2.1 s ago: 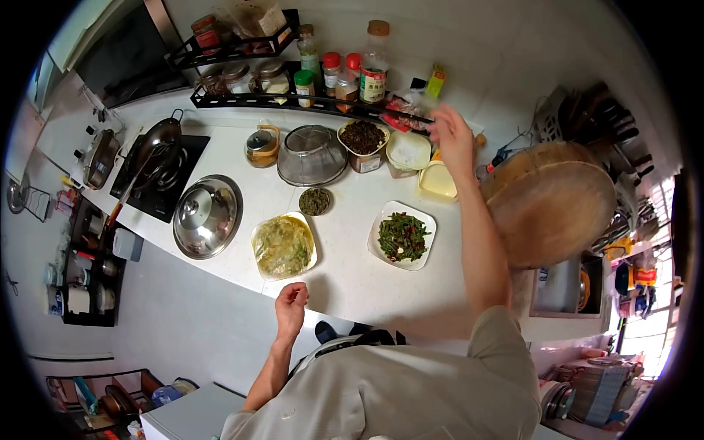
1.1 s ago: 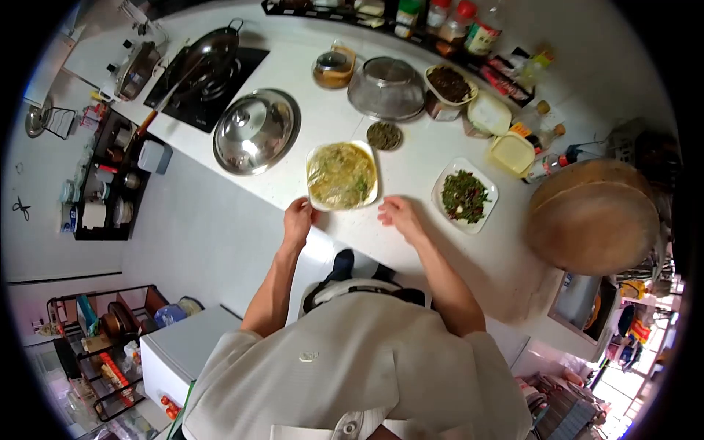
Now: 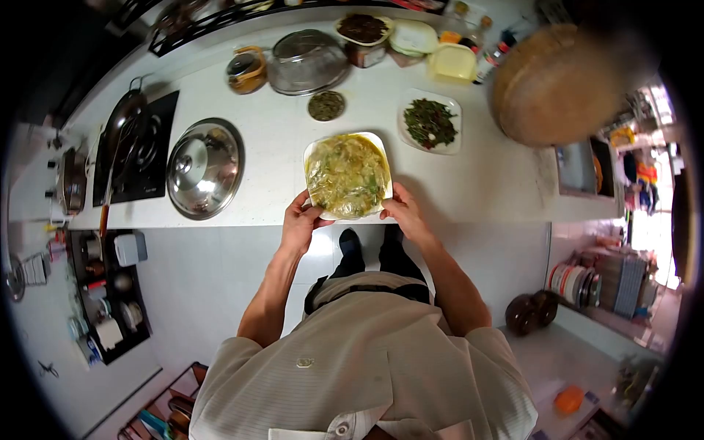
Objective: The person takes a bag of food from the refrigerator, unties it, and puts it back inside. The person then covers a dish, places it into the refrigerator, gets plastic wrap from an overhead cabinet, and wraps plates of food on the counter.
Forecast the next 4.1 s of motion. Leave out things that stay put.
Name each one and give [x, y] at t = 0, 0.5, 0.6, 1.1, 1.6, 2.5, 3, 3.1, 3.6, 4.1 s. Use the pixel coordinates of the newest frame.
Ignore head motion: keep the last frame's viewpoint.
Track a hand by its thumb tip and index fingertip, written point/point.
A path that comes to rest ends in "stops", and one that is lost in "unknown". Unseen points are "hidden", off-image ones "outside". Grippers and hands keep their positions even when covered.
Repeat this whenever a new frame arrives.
square white dish of cabbage covered in plastic: [348, 175] [476, 218] [502, 230] [579, 271] [617, 276] [642, 244] [650, 208] [651, 202] [652, 177] [650, 158]
refrigerator door with storage bins: hidden hidden hidden hidden hidden [601, 127] [601, 127] [601, 127] [601, 127] [652, 132]
left hand: [322, 208]/[320, 188] [446, 237]/[451, 214] [475, 245]/[480, 224] [569, 269]/[570, 259] [616, 264]/[614, 261] [640, 238]/[638, 236] [648, 207]/[646, 202] [649, 201]/[647, 196] [652, 182]/[650, 176] [650, 163]/[648, 157]
right hand: [385, 202]/[379, 190] [487, 256]/[488, 234] [509, 267]/[511, 247] [571, 299]/[573, 286] [608, 297]/[609, 289] [640, 260]/[640, 253] [651, 224]/[650, 216] [652, 217]/[651, 210] [653, 183]/[650, 179] [659, 134]/[660, 130]

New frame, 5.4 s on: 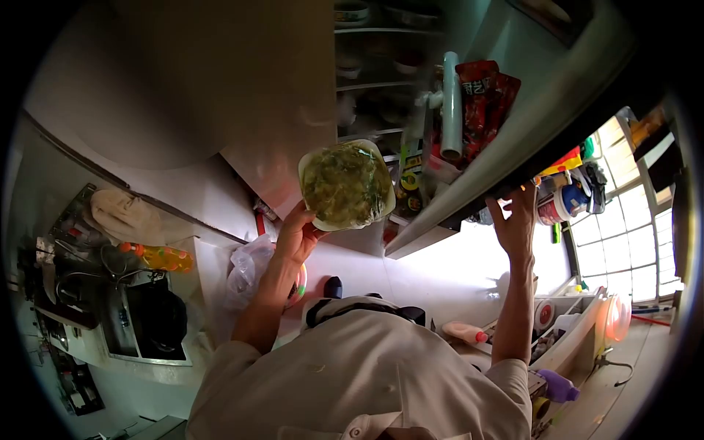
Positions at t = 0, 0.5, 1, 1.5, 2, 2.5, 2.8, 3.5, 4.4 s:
square white dish of cabbage covered in plastic: [347, 185] [384, 184] [384, 138] [391, 74] [392, 18] [390, 2] [391, 9] [390, 11] [381, 4]
refrigerator door with storage bins: [512, 121] [540, 128] [548, 109] stops
shallow stainless steel bowl: [412, 13] [412, 13] [412, 13] [412, 13] [412, 13] [412, 13] [412, 13] [392, 18] [379, 10]
left hand: [315, 212]/[322, 192] [357, 208]/[360, 192] [355, 152]/[360, 141] [360, 78]/[367, 75] [362, 16]/[368, 18] outside/[363, 8] [364, 5]/[361, 12] [361, 9]/[359, 9] [371, 26]/[362, 25]
right hand: [494, 199]/[504, 185] [542, 209]/[554, 195] [490, 231]/[501, 226] [435, 88]/[422, 92] [428, 23]/[420, 27] [419, 4]/[415, 9] [418, 11]/[415, 15] [425, 15]/[429, 18] [398, 11]/[392, 14]

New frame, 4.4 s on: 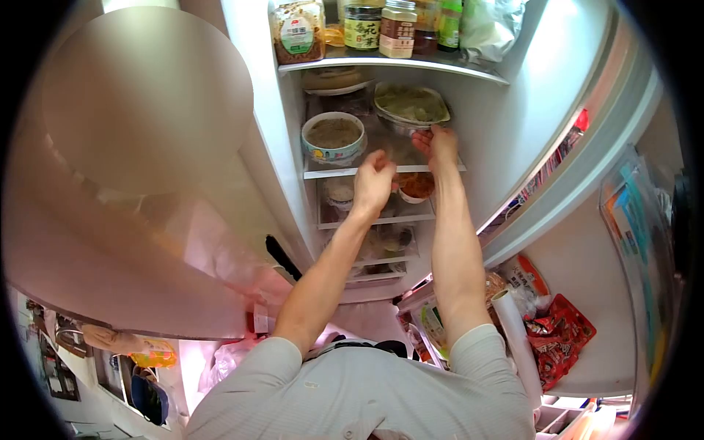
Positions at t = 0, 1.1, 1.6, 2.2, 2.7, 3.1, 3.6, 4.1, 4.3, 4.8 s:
square white dish of cabbage covered in plastic: [411, 104] [402, 87] [404, 89] [404, 89] hidden hidden hidden hidden hidden hidden
shallow stainless steel bowl: [407, 123] [400, 104] [402, 103] [402, 103] hidden hidden hidden hidden hidden hidden
left hand: [389, 162]/[378, 150] [373, 221]/[367, 207] [378, 247]/[376, 231] [300, 364]/[298, 356] outside/[240, 439] outside outside outside [99, 432]/[99, 430] unknown
right hand: [433, 123]/[425, 126] [419, 109]/[416, 107] [406, 210]/[402, 211] [347, 359]/[346, 356] [280, 434]/[281, 431] outside outside outside [123, 439]/[121, 437] unknown

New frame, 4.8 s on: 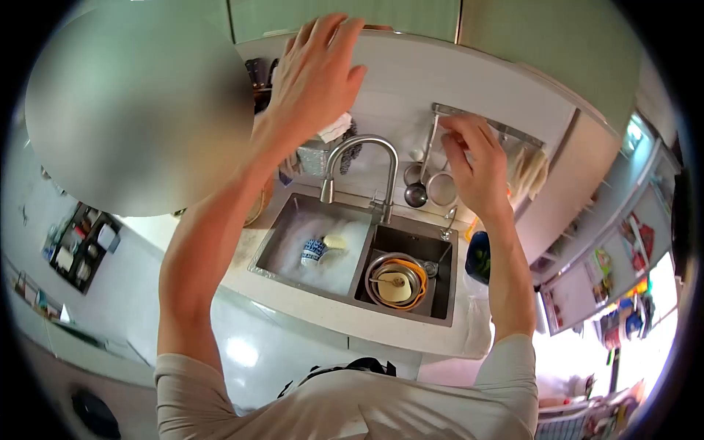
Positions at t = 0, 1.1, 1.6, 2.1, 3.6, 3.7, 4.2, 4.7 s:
pale green cabinet door: [347, 11] outside outside outside stops
lime green plastic package: hidden [481, 11] [481, 11] [481, 11] [469, 17] [474, 15] [558, 25] [522, 155]
left hand: [356, 60]/[360, 29] [294, 40]/[269, 32] [384, 44]/[379, 26] [370, 32]/[360, 22] [371, 39]/[369, 26] [371, 36]/[369, 24] [378, 43]/[378, 21] [429, 164]/[445, 149]
right hand: [450, 142]/[446, 124] [629, 164]/[652, 170] unknown

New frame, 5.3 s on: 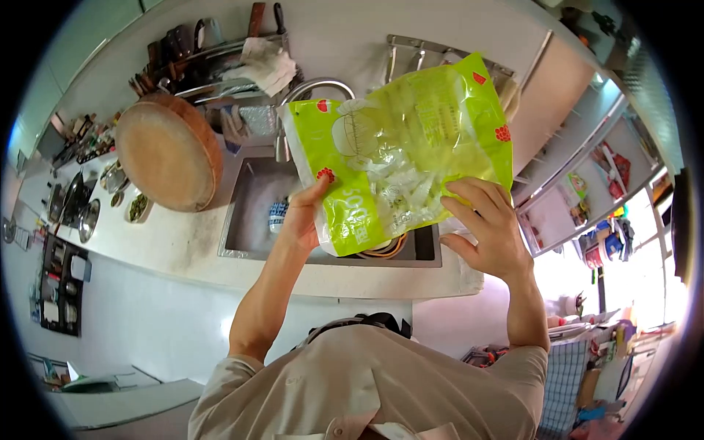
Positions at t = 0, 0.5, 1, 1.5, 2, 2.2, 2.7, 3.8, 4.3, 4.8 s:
lime green plastic package: [398, 154] [354, 184] [323, 201] [302, 211] [294, 221] [293, 223] [289, 220] [350, 177] [593, 85] hidden
bunched clear plastic food covers: hidden hidden [330, 208] [343, 185] [314, 218] [318, 216] [332, 193] hidden [585, 236] [601, 171]
left hand: [321, 176]/[341, 168] [299, 203]/[317, 195] [279, 224]/[296, 216] [261, 235]/[276, 226] [257, 242]/[274, 231] [257, 245]/[274, 234] [255, 240]/[270, 232] [290, 186]/[307, 177] [390, 78]/[382, 44] outside
right hand: [457, 228]/[453, 202] [378, 200]/[368, 182] [346, 207]/[346, 201] [343, 196]/[339, 195] [309, 234]/[327, 231] [310, 233]/[323, 228] [317, 204]/[317, 203] [403, 228]/[391, 204] [602, 214]/[615, 192] unknown

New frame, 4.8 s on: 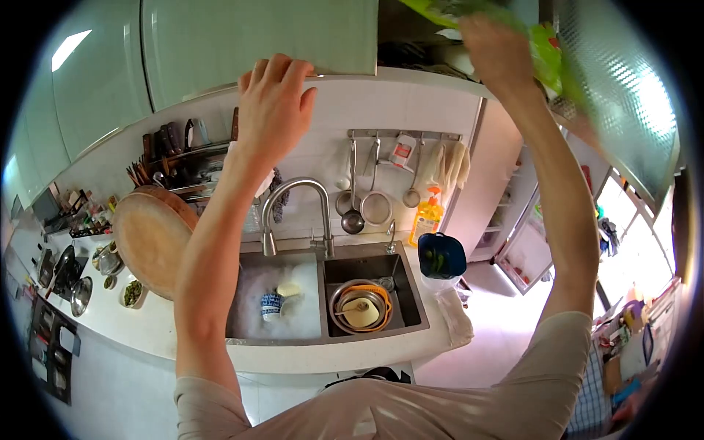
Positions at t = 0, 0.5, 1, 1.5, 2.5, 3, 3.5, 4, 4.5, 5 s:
pale green cabinet door with foil lining: [621, 99] [621, 99] [621, 99] [627, 79] [470, 14] [339, 39] hidden hidden hidden hidden
lime green plastic package: [512, 27] [433, 14] [427, 16] [427, 16] hidden hidden hidden hidden hidden hidden
bunched clear plastic food covers: [528, 198] [528, 155] [525, 123] [507, 113] [467, 93] [311, 350] [204, 418] [144, 392] [99, 353] [100, 321]
left hand: [310, 91]/[308, 71] [308, 92]/[308, 71] [317, 92]/[313, 69] [321, 92]/[312, 69] [320, 117]/[313, 71] [291, 335]/[316, 333] [188, 398]/[197, 394] [143, 401]/[145, 397] [99, 355]/[99, 356] [98, 323]/[98, 323]
right hand: [478, 37]/[469, 27] [410, 34]/[391, 16] [521, 116]/[522, 116] [589, 148]/[590, 144] [475, 98]/[475, 90] [306, 348]/[306, 342] [197, 425]/[188, 413] [132, 394]/[138, 395] [99, 351]/[101, 353] [103, 319]/[104, 321]

